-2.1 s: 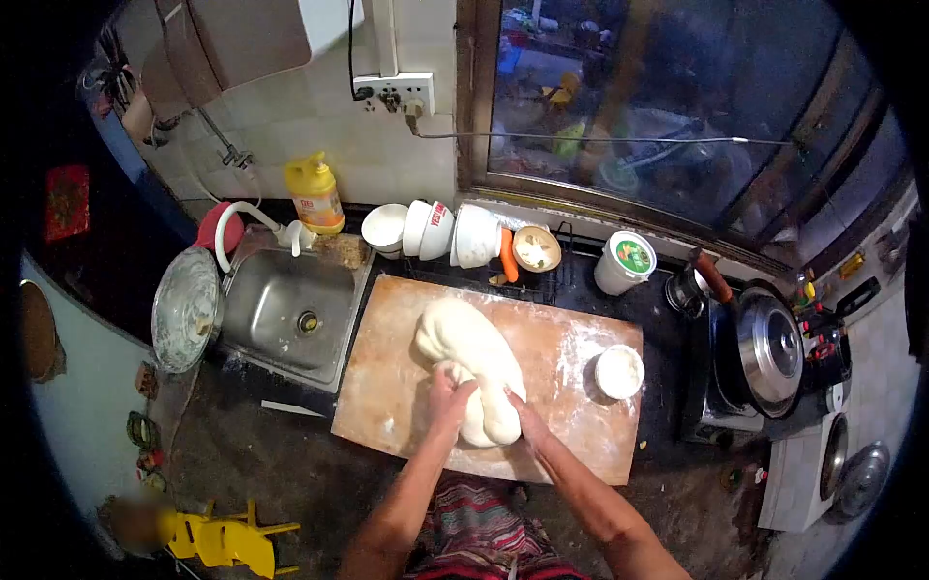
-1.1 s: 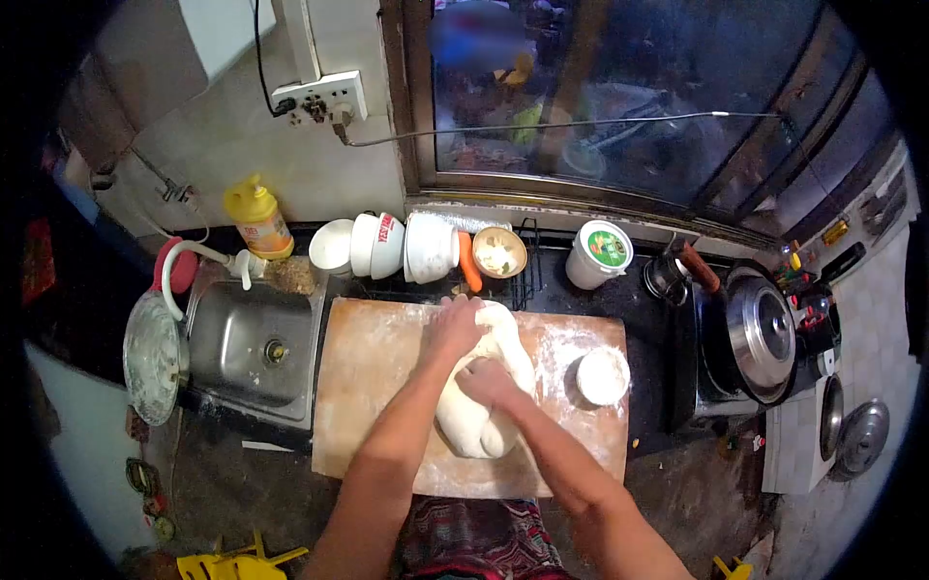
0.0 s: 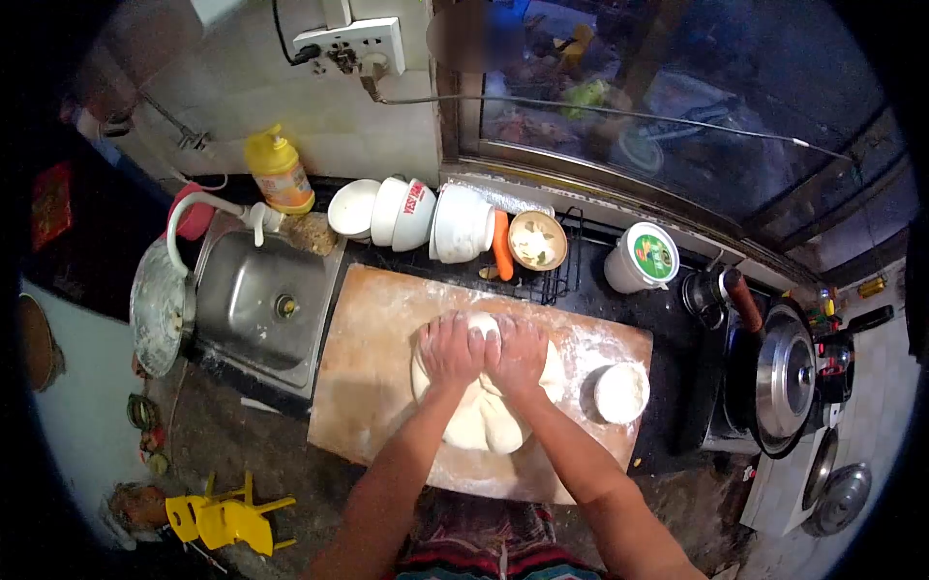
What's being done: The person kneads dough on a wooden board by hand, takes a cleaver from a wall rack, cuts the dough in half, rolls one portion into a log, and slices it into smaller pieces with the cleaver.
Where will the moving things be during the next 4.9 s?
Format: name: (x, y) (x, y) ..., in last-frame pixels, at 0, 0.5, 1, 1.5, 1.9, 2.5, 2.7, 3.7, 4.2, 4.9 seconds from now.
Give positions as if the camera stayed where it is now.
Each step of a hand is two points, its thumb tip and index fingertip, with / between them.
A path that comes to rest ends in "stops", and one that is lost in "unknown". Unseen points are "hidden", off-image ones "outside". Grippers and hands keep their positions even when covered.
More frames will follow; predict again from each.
white dough: (486, 383) (488, 415) (483, 422) (483, 358) (486, 417) (478, 397) (477, 363) (460, 389) (450, 397) (507, 391)
left hand: (476, 331)/(464, 318) (494, 354)/(471, 342) (494, 438)/(483, 406) (489, 281)/(475, 288) (481, 378)/(464, 368) (461, 386)/(450, 361) (460, 318)/(452, 310) (475, 356)/(468, 340) (439, 414)/(414, 395) (502, 361)/(500, 318)
right hand: (488, 335)/(497, 315) (489, 445)/(494, 422) (507, 457)/(507, 409) (502, 323)/(520, 297) (501, 470)/(509, 443) (491, 397)/(497, 366) (502, 331)/(506, 318) (492, 409)/(520, 363) (492, 414)/(480, 415) (501, 403)/(504, 409)

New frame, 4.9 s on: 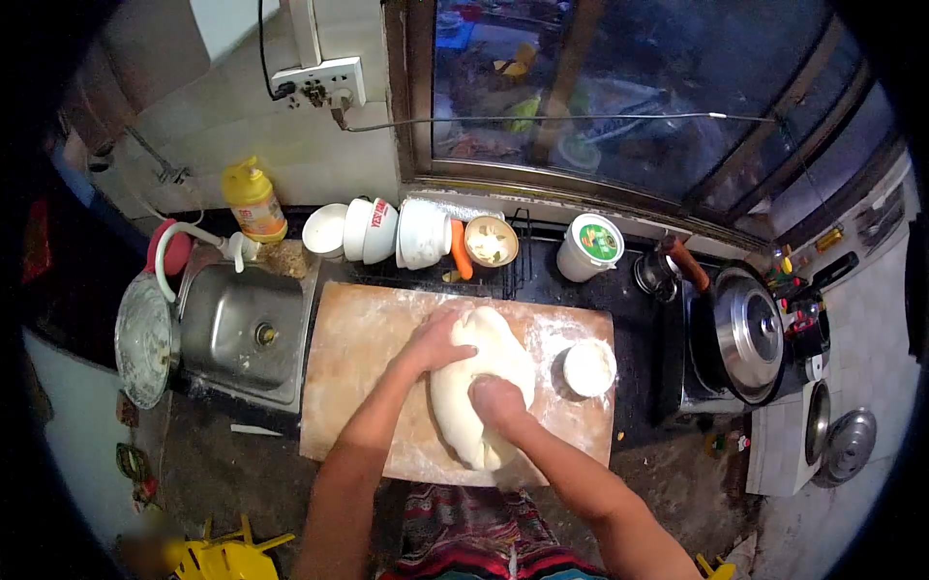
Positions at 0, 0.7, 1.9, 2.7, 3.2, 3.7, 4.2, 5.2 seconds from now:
white dough: (480, 377) (467, 437) (471, 414) (457, 362) (469, 400) (454, 405) (445, 347) (432, 412)
left hand: (471, 349)/(465, 312) (485, 457)/(483, 441) (470, 352)/(451, 348) (458, 331)/(449, 319) (480, 351)/(459, 345) (469, 417)/(458, 387) (459, 307)/(450, 309) (372, 402)/(355, 390)
right hand: (477, 389)/(481, 396) (476, 400)/(484, 378) (484, 441)/(486, 419) (476, 367)/(490, 325) (484, 441)/(492, 404) (487, 444)/(486, 391) (476, 352)/(487, 310) (491, 459)/(505, 424)

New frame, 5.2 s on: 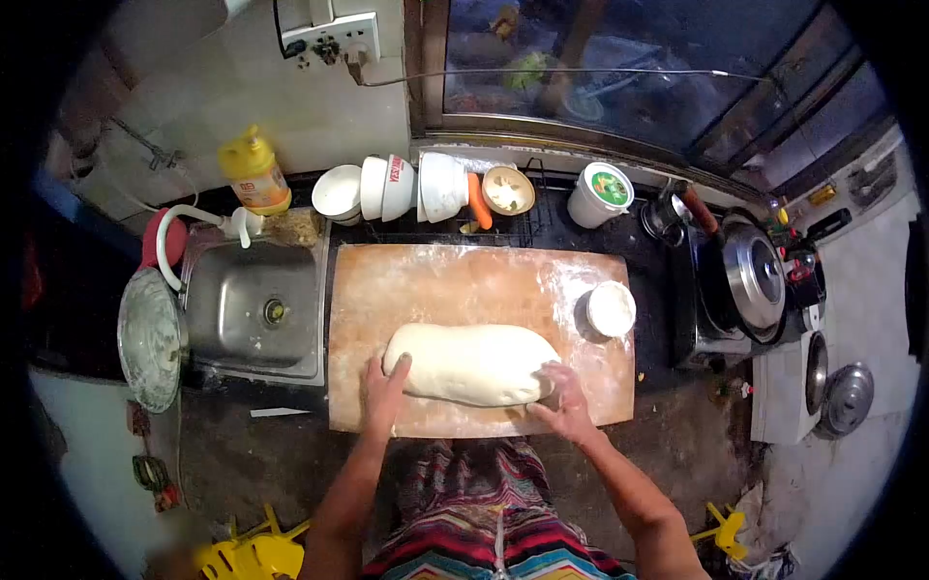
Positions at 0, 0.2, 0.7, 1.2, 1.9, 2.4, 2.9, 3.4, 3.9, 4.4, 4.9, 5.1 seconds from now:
white dough: (472, 362) (469, 360) (456, 362) (434, 411) (452, 358) (458, 353) (477, 350) stops
left hand: (406, 361)/(384, 352) (411, 357)/(395, 350) (451, 336)/(438, 321) (397, 397)/(396, 382) (275, 403)/(277, 407) (225, 412)/(229, 405) (126, 373)/(132, 376) (74, 301)/(82, 308) (100, 299)/(105, 309) unknown
right hand: (531, 405)/(543, 368) (525, 363)/(548, 339) (482, 349)/(461, 344) (334, 398)/(324, 395) (471, 348)/(481, 349) (440, 347)/(458, 337) (156, 285)/(172, 281) unknown

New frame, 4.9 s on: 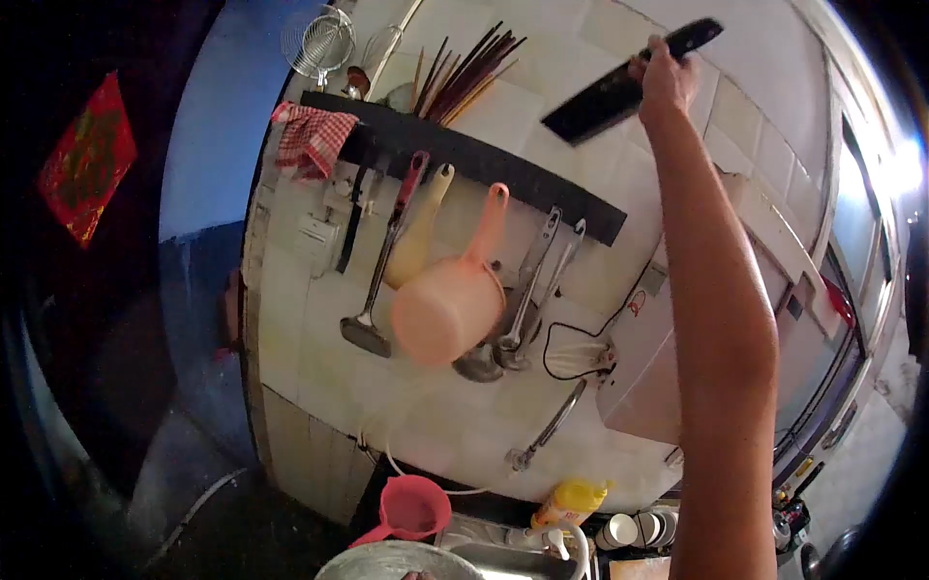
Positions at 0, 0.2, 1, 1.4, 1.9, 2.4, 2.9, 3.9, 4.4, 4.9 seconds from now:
black cleaver: (598, 131) (619, 97) outside outside outside outside outside outside outside outside

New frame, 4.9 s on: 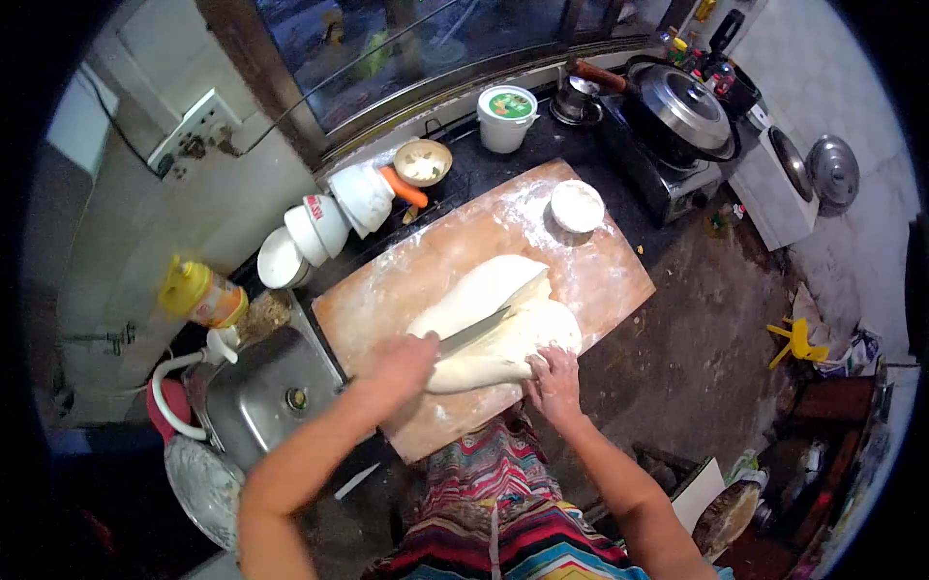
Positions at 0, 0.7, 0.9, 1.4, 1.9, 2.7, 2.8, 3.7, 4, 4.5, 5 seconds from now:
white dough: (491, 328) (494, 332) (497, 329) (502, 355) (495, 359) (503, 357) (503, 357) (516, 343) (501, 352) (498, 351) (514, 346)
white dough portion: hidden hidden hidden (472, 305) (472, 305) (471, 308) (475, 306) (468, 244) stops
black cleaver: (459, 339) (412, 381) (479, 361) (428, 368) (343, 362) (362, 331) stops
left hand: (424, 358)/(421, 353) (384, 409)/(372, 404) (444, 385)/(437, 376) (398, 395)/(401, 383) (330, 406)/(322, 389) (426, 361)/(397, 331) (445, 356)/(414, 324) (448, 306)/(414, 305) (421, 349)/(405, 356) (420, 371)/(406, 358) (469, 314)/(453, 307)
right hand: (528, 381)/(531, 358) (548, 395)/(550, 367) (566, 368)/(583, 337) (546, 358)/(559, 328) (566, 359)/(580, 323) (537, 281)/(543, 270) (522, 275)/(528, 269) (512, 247)/(510, 201) (481, 264)/(454, 232) (551, 227)/(547, 205) (566, 211)/(561, 202)

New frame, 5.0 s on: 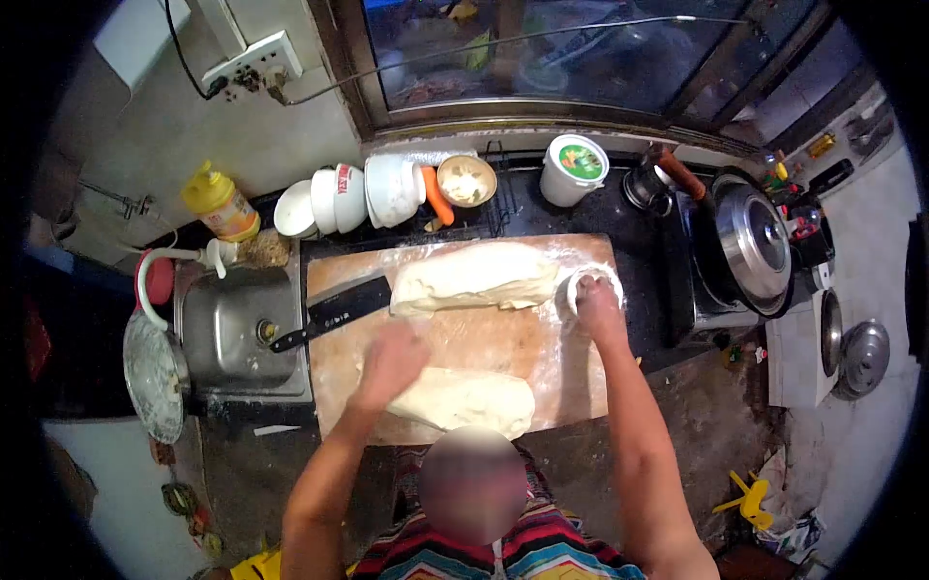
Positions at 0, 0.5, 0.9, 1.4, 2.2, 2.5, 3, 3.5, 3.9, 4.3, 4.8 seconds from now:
white dough: (460, 400) (443, 407) (431, 405) (441, 406) (440, 455) (457, 435) (487, 381) (476, 347) (484, 388) (490, 399) (460, 407)
left hand: (431, 353)/(422, 337) (407, 412)/(400, 393) (391, 440)/(383, 417) (432, 434)/(429, 405) (378, 428)/(360, 416) (399, 423)/(380, 409) (447, 414)/(435, 394) (447, 304)/(439, 307) (473, 385)/(459, 376) (440, 395)/(443, 383) (448, 441)/(444, 428)
right hand: (583, 294)/(584, 282) (503, 347)/(494, 333) (494, 395)/(501, 372) (496, 414)/(503, 397) (492, 481)/(452, 433) (509, 441)/(495, 394) (547, 398)/(560, 366) (480, 308)/(490, 310) (498, 426)/(493, 404) (590, 319)/(592, 299) (519, 347)/(515, 336)

